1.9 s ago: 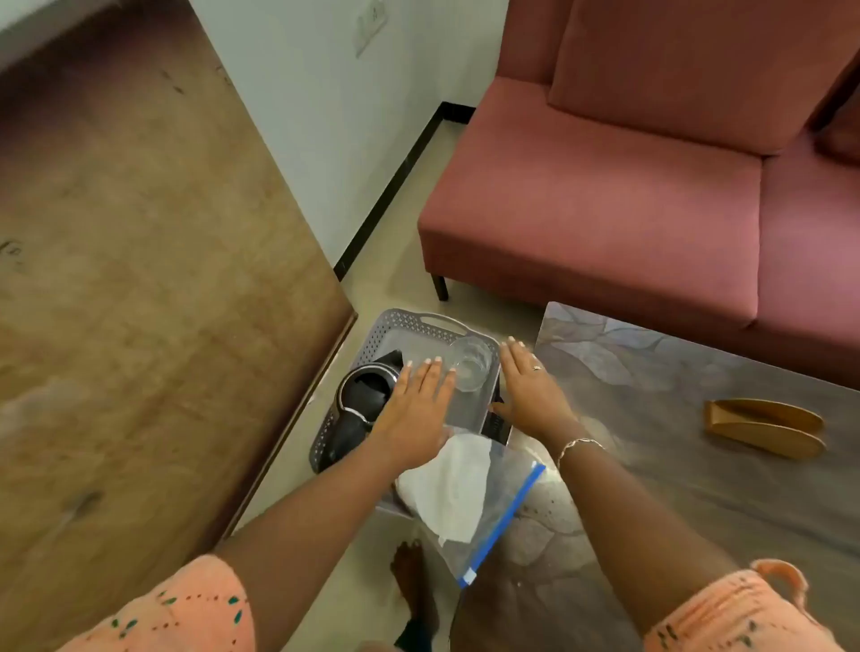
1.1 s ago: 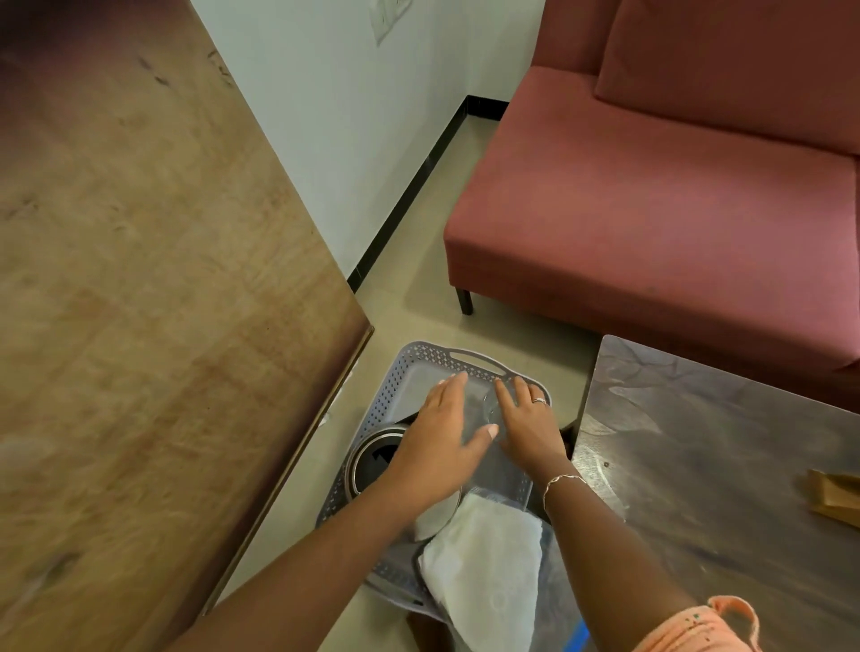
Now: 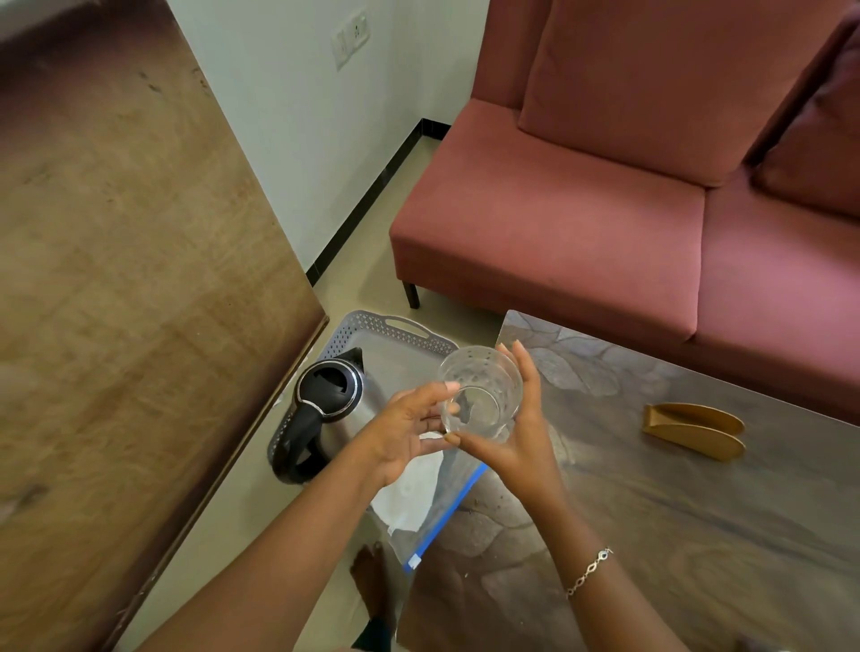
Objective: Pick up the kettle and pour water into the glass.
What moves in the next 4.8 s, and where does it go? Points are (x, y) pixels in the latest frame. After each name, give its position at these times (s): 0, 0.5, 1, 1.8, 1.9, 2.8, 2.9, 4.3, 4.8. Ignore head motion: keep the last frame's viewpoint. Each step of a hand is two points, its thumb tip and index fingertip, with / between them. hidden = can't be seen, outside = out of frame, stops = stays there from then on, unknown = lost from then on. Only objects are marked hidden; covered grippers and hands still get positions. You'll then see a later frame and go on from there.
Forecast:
clear drinking glass: (480, 394) (493, 419) (466, 427) (502, 420) (516, 417) (729, 498) (748, 515) (757, 593) (746, 598)
steel kettle with black handle: (333, 411) (333, 411) (337, 406) (338, 383) (344, 379) (560, 423) (593, 443) (652, 545) (649, 551)
left hand: (463, 396)/(467, 400) (364, 416)/(306, 374) (318, 456)/(298, 447) (317, 407)/(304, 394) (320, 399)/(305, 388) (560, 380)/(558, 373) (624, 389)/(617, 373) outside/(795, 469) outside/(806, 480)
right hand: (445, 432)/(504, 347) (459, 457)/(513, 377) (439, 466)/(489, 386) (470, 458)/(523, 377) (479, 459)/(533, 374) (673, 540)/(740, 442) (685, 553)/(763, 459) (689, 630)/(775, 537) (681, 635)/(766, 541)

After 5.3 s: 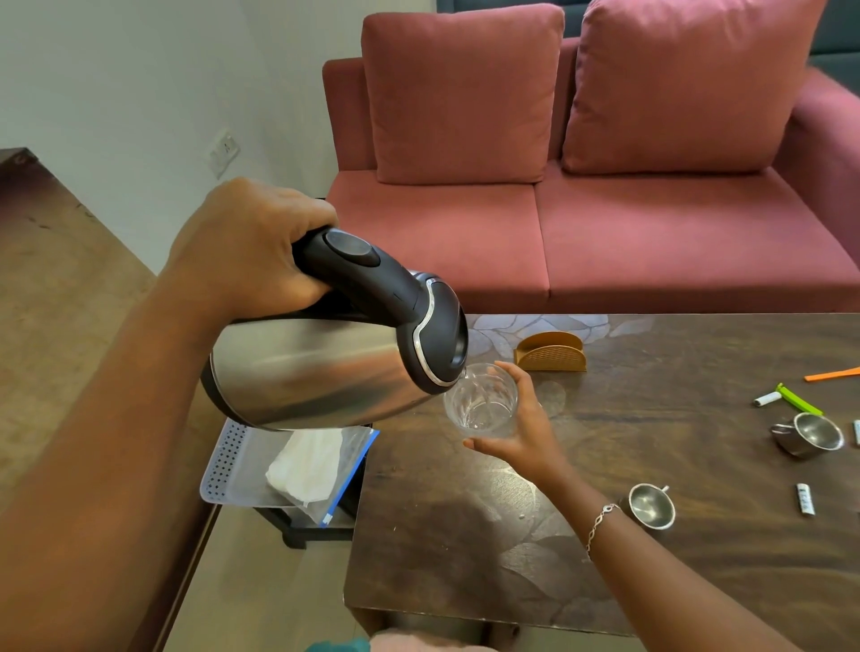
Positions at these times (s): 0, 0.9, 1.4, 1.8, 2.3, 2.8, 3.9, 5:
clear drinking glass: (480, 399) (487, 408) (490, 411) (491, 413) (494, 414) (497, 418) (506, 422) (511, 426)
steel kettle with black handle: (339, 350) (343, 344) (342, 342) (342, 339) (346, 334) (347, 332) (362, 337) (352, 320)
left hand: (327, 262)/(313, 258) (333, 252)/(318, 253) (336, 251)/(319, 252) (336, 248)/(319, 250) (341, 243)/(324, 244) (339, 242)/(325, 241) (346, 257)/(336, 248) (342, 232)/(331, 222)
right hand: (460, 443)/(492, 367) (465, 449)/(497, 374) (469, 454)/(499, 379) (470, 458)/(498, 381) (473, 458)/(502, 383) (477, 462)/(507, 385) (485, 464)/(514, 391) (489, 466)/(520, 396)

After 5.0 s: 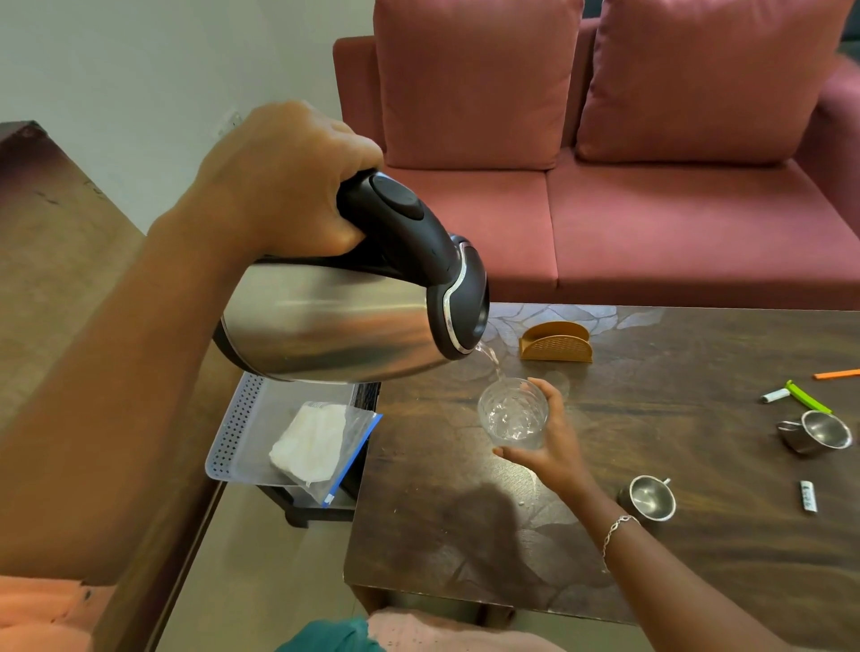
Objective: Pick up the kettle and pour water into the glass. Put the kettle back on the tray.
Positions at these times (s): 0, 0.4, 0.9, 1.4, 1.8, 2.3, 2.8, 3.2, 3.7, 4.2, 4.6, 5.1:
clear drinking glass: (513, 413) (512, 414) (515, 413) (513, 411) (511, 410) (509, 408) (508, 409) (503, 409) (492, 400) (477, 377) (444, 371) (354, 360)
steel kettle with black handle: (356, 298) (355, 295) (359, 292) (359, 285) (359, 286) (358, 284) (354, 283) (350, 282) (343, 284) (331, 304) (284, 326) (222, 352)
left hand: (348, 208)/(337, 197) (347, 202)/(335, 193) (365, 200)/(347, 195) (365, 199)/(351, 189) (365, 206)/(354, 191) (377, 209)/(368, 190) (372, 200)/(361, 189) (359, 199)/(345, 184) (350, 200)/(334, 185) (290, 201)/(281, 209) (198, 250)/(197, 243) (140, 335)/(135, 342)
right hand: (491, 452)/(524, 383) (490, 454)/(524, 384) (492, 452)/(527, 384) (490, 449)/(524, 382) (489, 449)/(522, 381) (487, 448)/(521, 379) (484, 448)/(519, 379) (480, 447)/(514, 378) (469, 439)/(504, 367) (450, 420)/(488, 341) (417, 415)/(453, 335) (322, 401)/(356, 326)

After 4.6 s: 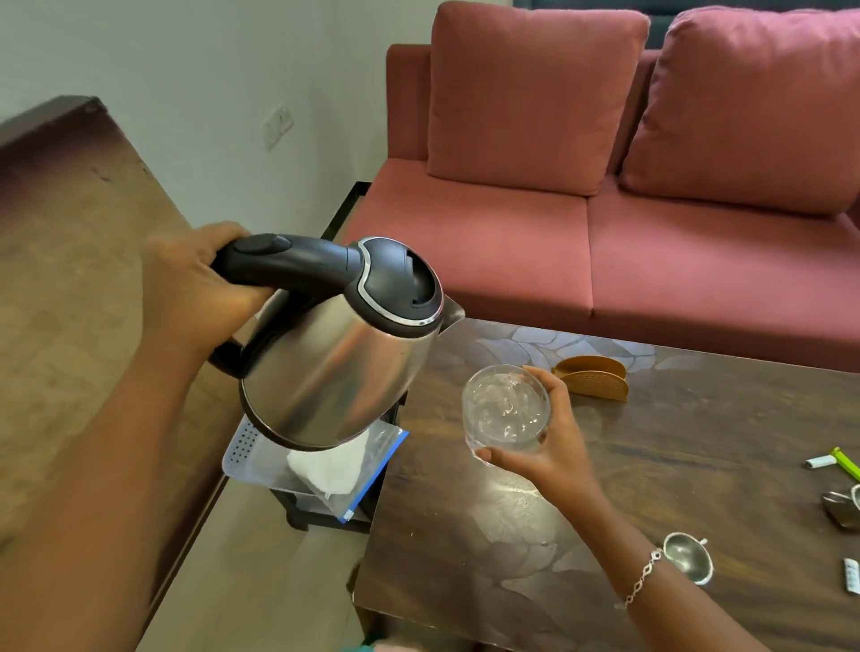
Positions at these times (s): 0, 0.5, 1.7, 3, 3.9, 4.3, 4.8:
clear drinking glass: (505, 410) (410, 386) (328, 341) (357, 366) (418, 391) (412, 391) (418, 395)
steel kettle with black handle: (343, 343) (269, 357) (284, 406) (279, 418) stops
blue-zip clear bag of tissues: (343, 465) (343, 465) (343, 465) (343, 465) (343, 441) (346, 431) (354, 425)
left hand: (278, 260)/(271, 251) (188, 331)/(182, 338) (245, 422)/(233, 411) (304, 445)/(237, 457) (334, 479)/(344, 474) (339, 458)/(347, 453) (347, 446)/(344, 443)
right hand: (475, 455)/(515, 371) (376, 428)/(412, 349) (304, 378)/(339, 313) (334, 405)/(368, 334) (396, 436)/(427, 361) (389, 439)/(419, 357) (392, 442)/(427, 363)

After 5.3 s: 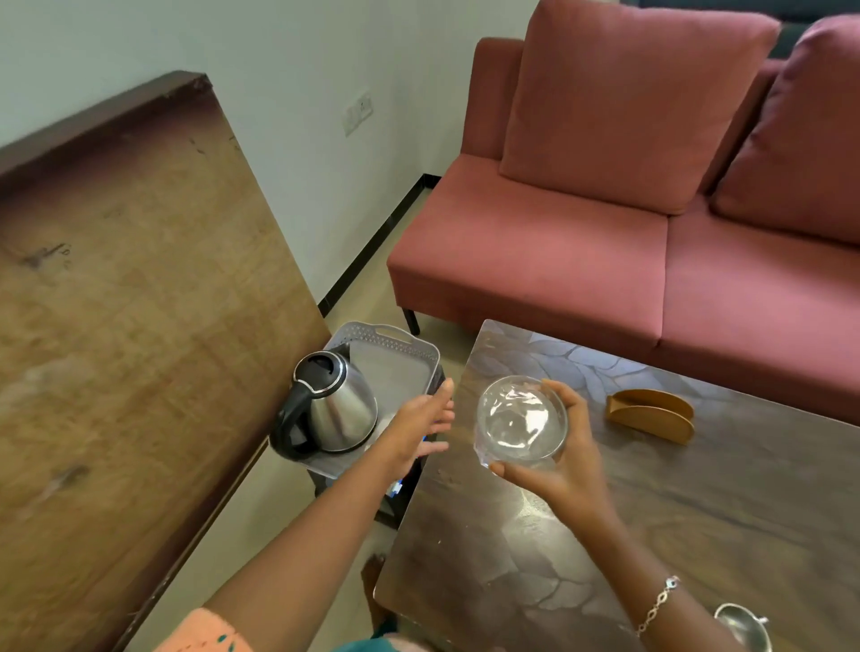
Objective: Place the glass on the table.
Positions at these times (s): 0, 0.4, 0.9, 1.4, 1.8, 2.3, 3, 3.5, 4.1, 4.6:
clear drinking glass: (520, 422) (568, 430) (615, 441) (666, 468) (755, 476) (821, 463) (771, 449) (764, 452) (779, 455) (779, 455)
left hand: (462, 380)/(465, 409) (557, 395)/(560, 415) (613, 415)/(599, 431) (685, 440)/(662, 459) (800, 438)/(736, 442) (806, 467)/(745, 406) (763, 469)/(723, 411) (753, 473)/(708, 415) (701, 467)/(677, 410) (558, 445)/(537, 394)
right hand: (490, 470)/(531, 387) (544, 474)/(588, 395) (586, 482)/(644, 396) (665, 493)/(711, 399) (773, 502)/(807, 420) (829, 482)/outside (776, 463)/(807, 424) (767, 466)/(801, 428) (739, 456)/(772, 415) (616, 441)/(642, 392)

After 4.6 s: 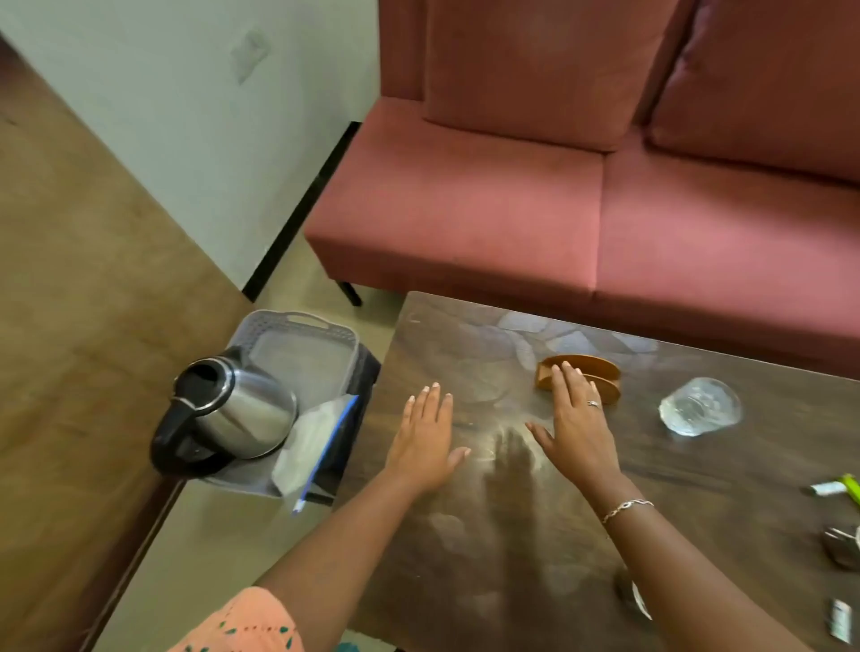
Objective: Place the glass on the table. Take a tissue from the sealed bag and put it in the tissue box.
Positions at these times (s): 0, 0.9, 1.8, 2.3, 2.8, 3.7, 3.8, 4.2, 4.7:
blue-zip clear bag of tissues: (312, 446) (309, 418) (442, 404) (514, 381) (516, 399) (541, 357) (559, 357) (539, 307) (567, 369)
left hand: (463, 439)/(442, 384) (287, 438)/(292, 432) (414, 334)/(406, 294) (508, 326)/(518, 336) (554, 331)/(571, 335) (542, 258)/(542, 250) (527, 267)/(526, 263) (574, 319)/(586, 313) (566, 338)/(577, 328)
right hand: (526, 426)/(552, 370) (385, 413)/(401, 355) (481, 356)/(478, 351) (559, 336)/(552, 308) (555, 324)/(546, 324) (640, 310)/(641, 319) (647, 311)/(648, 325) (598, 341)/(576, 337) (571, 343)/(561, 344)

